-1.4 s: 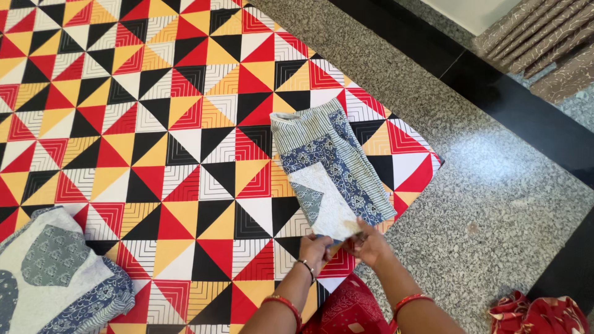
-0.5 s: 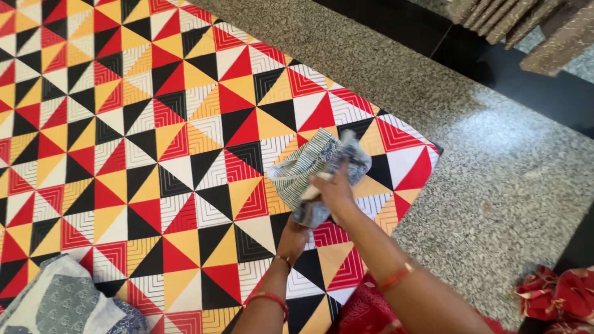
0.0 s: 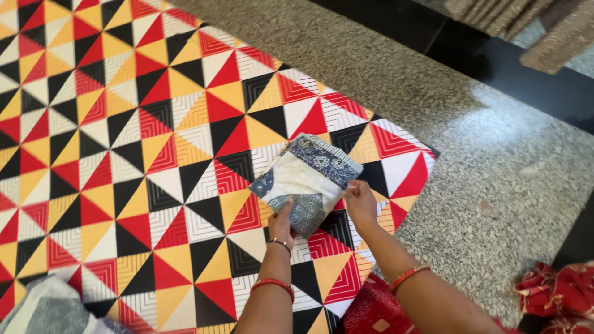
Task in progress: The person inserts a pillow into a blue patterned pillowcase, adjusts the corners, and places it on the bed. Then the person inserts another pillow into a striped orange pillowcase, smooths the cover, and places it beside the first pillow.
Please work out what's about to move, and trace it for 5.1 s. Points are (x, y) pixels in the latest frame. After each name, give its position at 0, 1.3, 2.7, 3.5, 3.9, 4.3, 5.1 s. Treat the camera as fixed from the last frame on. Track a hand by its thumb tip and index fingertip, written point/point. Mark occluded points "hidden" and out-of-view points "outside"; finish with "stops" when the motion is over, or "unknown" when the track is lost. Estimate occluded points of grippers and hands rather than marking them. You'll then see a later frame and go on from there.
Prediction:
folded blue patterned pillowcase: (305, 184) (505, 302) (555, 285) hidden hidden hidden hidden
left hand: (291, 200)/(289, 204) (450, 265)/(449, 268) (471, 305)/(471, 309) outside outside outside outside
right hand: (345, 193)/(350, 185) (512, 314)/(504, 305) (520, 310)/(508, 308) (354, 306)/(351, 300) (258, 322)/(260, 320) (210, 291)/(214, 291) (124, 284)/(129, 282)

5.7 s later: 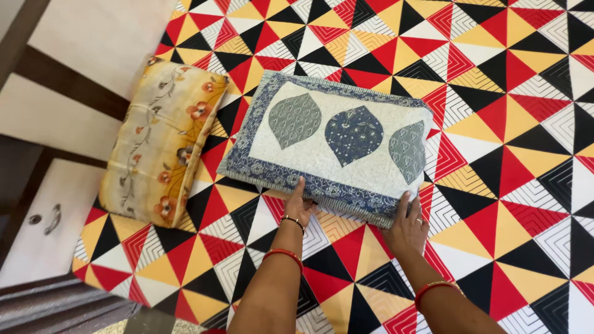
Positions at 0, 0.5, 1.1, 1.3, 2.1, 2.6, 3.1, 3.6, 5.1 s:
blue and white leaf-print pillowcase: (334, 144) (315, 164) (340, 233) (326, 214) (335, 209) (332, 229) (344, 234) (357, 236) (357, 262)
left hand: (301, 179)/(305, 186) (286, 153)/(281, 155) (421, 190)/(408, 166) (345, 229)/(330, 213) (331, 288)/(325, 291) (311, 313)/(315, 317) (292, 321)/(301, 320) outside/(299, 332) (313, 321)/(310, 329)
right hand: (380, 228)/(409, 191) (389, 220)/(410, 186) (428, 267)/(427, 267) (430, 271)/(428, 271) (454, 281)/(461, 276) (435, 295)/(427, 291) (423, 255)/(425, 253) (421, 259)/(424, 256) (326, 333)/(324, 320)

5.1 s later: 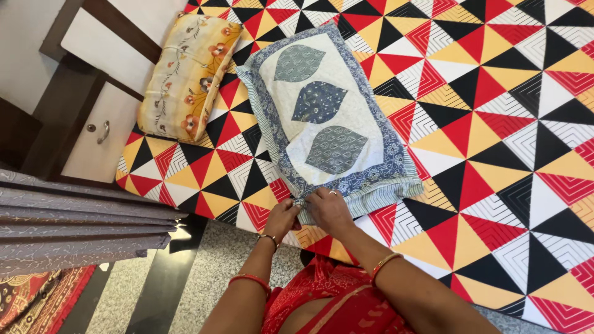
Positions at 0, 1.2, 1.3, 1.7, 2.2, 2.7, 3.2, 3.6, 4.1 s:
blue and white leaf-print pillowcase: (322, 119) (316, 131) (316, 131) (317, 132) stops
left hand: (299, 206)/(297, 213) (293, 219)/(293, 211) (295, 224)/(295, 213) (288, 218)/(294, 214) (276, 220)/(274, 221) (341, 207)/(338, 205) (396, 191)/(393, 185) (388, 177)/(381, 175) (398, 183)/(396, 189)
right hand: (308, 211)/(307, 201) (305, 209)/(307, 212) (305, 209)/(307, 211) (306, 213)/(313, 214) (390, 202)/(398, 190) (401, 193)/(406, 190) (402, 188)/(399, 181) (401, 183)/(394, 176) (399, 184)/(398, 176)

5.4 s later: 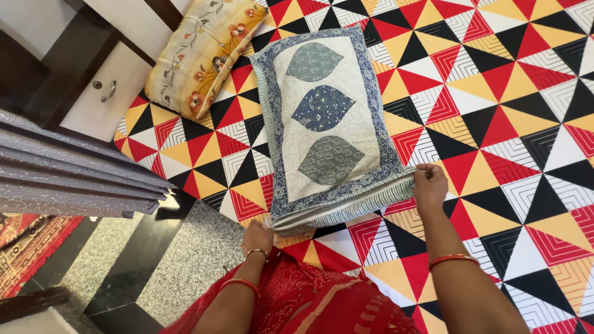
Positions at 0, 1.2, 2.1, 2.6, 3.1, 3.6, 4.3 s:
blue and white leaf-print pillowcase: (323, 125) (323, 126) (318, 125) (314, 110) (323, 124) (343, 144) (323, 145)
beige pillow: hidden hidden hidden (351, 163) (364, 57) (366, 55) (358, 57)
left hand: (269, 230)/(261, 229) (336, 145)/(341, 144) (345, 185)/(349, 142) (334, 173)/(337, 145) (342, 80)/(342, 47) (365, 38)/(365, 38) (338, 17)/(323, 20)
right hand: (416, 173)/(418, 169) (381, 191)/(383, 183) (395, 165)/(385, 170) (375, 141)/(367, 143) (422, 4)/(404, 19) (397, 86)/(417, 30) (318, 168)/(346, 96)

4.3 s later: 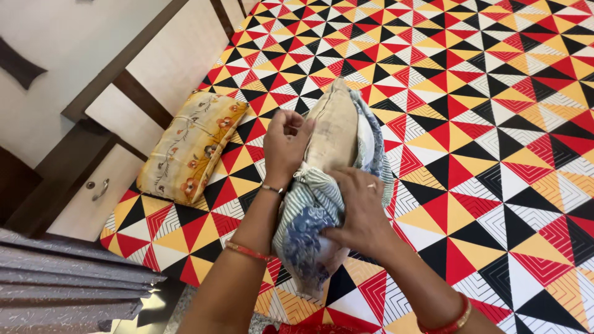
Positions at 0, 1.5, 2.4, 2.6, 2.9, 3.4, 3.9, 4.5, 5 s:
blue and white leaf-print pillowcase: (320, 213) (308, 221) (308, 237) (315, 251) (348, 267) (354, 238) (358, 222) (349, 227) (278, 199)
beige pillow: (332, 144) (326, 143) (327, 149) (341, 159) (373, 184) (326, 198) (326, 225) (313, 215) (335, 205)
left hand: (313, 121)/(302, 122) (337, 214)/(315, 203) (334, 192)/(313, 201) (345, 219)/(341, 220) (353, 251)/(336, 253) (359, 183)/(322, 140) (347, 185)/(335, 148) (321, 161)/(305, 136) (384, 205)/(383, 178)
right hand: (320, 234)/(331, 173) (325, 249)/(324, 218) (316, 258)/(308, 235) (378, 182)/(369, 184) (397, 119)/(409, 103) (362, 125)/(362, 127) (350, 141)/(346, 140) (360, 153)/(374, 154) (378, 203)/(357, 210)

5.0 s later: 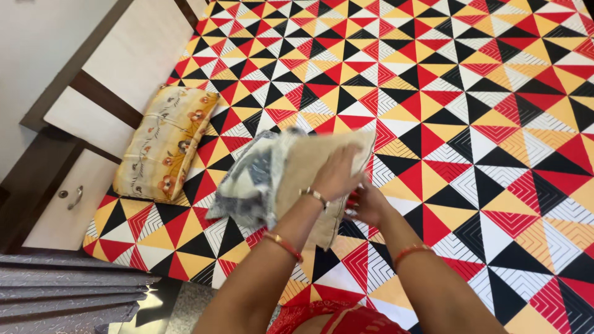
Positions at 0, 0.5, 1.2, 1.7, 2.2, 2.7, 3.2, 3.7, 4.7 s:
blue and white leaf-print pillowcase: (255, 181) (277, 175) (274, 177) (284, 184) (288, 184) (298, 189) (294, 199) (275, 204) (283, 194)
beige pillow: (316, 181) (349, 201) (342, 197) (355, 206) (350, 198) (354, 202) (358, 201) (368, 194) (381, 201)
left hand: (362, 175)/(358, 148) (315, 237)/(292, 207) (281, 218)/(271, 205) (289, 218)/(279, 215) (270, 150)/(257, 152) (275, 135)/(278, 143) (248, 135)/(248, 139) (212, 160)/(214, 170) (236, 186)/(234, 198)
right hand: (359, 175)/(340, 184) (359, 219)/(359, 223) (373, 218)/(369, 214) (400, 222)/(419, 211) (345, 162)/(357, 155) (347, 185)/(351, 168) (344, 192)/(347, 183) (379, 177)/(387, 169) (433, 190)/(436, 198)

